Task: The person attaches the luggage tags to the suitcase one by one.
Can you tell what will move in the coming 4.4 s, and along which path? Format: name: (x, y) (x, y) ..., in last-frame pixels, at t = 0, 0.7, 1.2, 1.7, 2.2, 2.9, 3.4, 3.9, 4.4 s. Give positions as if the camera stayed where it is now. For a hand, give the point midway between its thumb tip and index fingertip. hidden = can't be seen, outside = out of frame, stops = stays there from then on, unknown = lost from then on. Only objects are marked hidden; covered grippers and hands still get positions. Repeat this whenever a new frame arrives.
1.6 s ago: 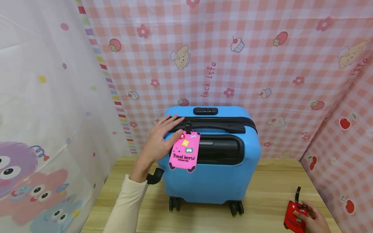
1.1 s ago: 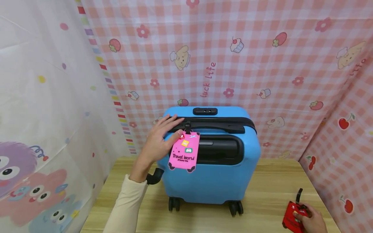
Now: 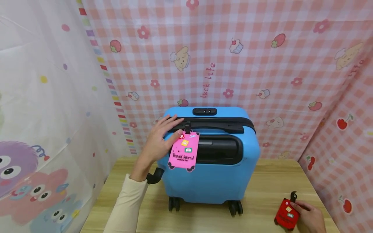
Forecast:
red luggage tag: (288, 215) (281, 192) (273, 174) (274, 165) (272, 159) (253, 166) (243, 171) (233, 165) (225, 160)
right hand: (286, 197) (279, 176) (272, 157) (272, 145) (270, 136) (248, 144) (235, 147) (227, 142) (221, 138)

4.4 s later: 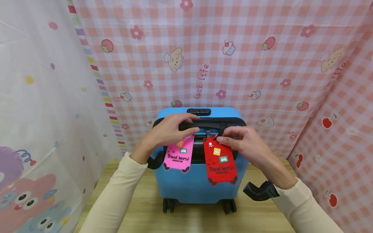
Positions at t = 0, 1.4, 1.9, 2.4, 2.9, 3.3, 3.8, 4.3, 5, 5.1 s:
red luggage tag: (220, 160) (216, 157) (213, 156) (211, 154) (212, 154) (210, 150) stops
left hand: (198, 125) (206, 125) (203, 123) (203, 120) (201, 117) (201, 115) (201, 119) (203, 122) stops
right hand: (216, 138) (211, 136) (210, 136) (209, 132) (208, 128) (207, 127) (211, 120) (209, 122) stops

